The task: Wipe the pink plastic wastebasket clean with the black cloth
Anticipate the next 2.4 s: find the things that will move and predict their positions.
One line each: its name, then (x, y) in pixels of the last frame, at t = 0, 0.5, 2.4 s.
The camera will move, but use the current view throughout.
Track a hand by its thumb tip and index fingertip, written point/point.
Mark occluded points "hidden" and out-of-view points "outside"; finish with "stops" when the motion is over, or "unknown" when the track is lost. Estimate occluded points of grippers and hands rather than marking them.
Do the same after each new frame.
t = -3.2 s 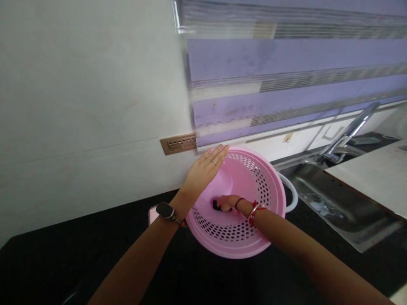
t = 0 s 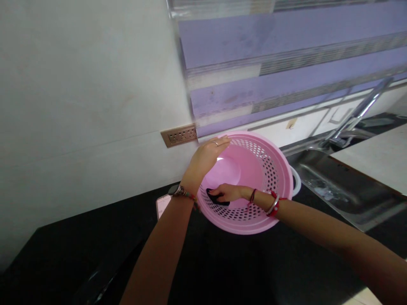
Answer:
pink plastic wastebasket: (244, 182) (251, 184) (233, 187)
black cloth: (216, 197) (224, 198) (223, 201)
left hand: (216, 148)/(232, 143) (229, 151)/(239, 144) (219, 151)/(228, 147)
right hand: (218, 201)/(213, 203) (226, 203)/(218, 206) (221, 209)/(217, 210)

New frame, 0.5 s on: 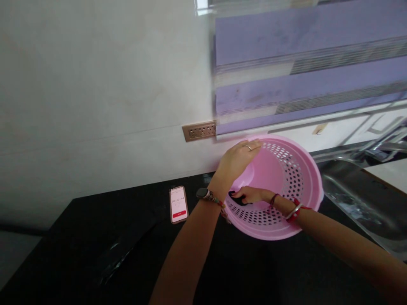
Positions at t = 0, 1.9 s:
pink plastic wastebasket: (270, 186) (250, 187)
left hand: (249, 151)/(261, 145) (239, 150)/(249, 146)

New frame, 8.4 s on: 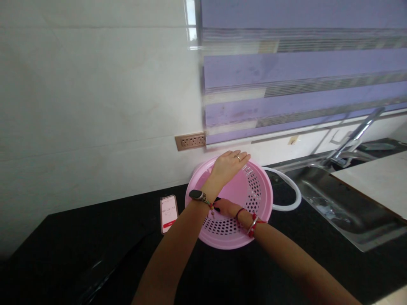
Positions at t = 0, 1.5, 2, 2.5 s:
black cloth: (217, 205) hidden (224, 210) hidden
left hand: (243, 169)/(244, 159) (255, 163)/(258, 162) (254, 164)/(259, 162) (251, 161)/(258, 156)

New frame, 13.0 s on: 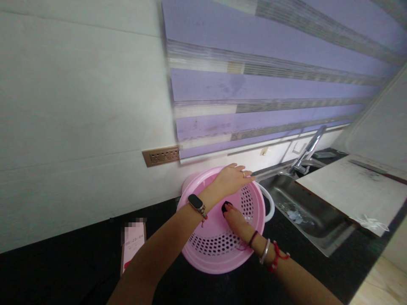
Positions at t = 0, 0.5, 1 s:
black cloth: (226, 207) (223, 215) (211, 225)
right hand: (222, 221)/(216, 221) (223, 222)/(218, 223) (213, 231)/(210, 227)

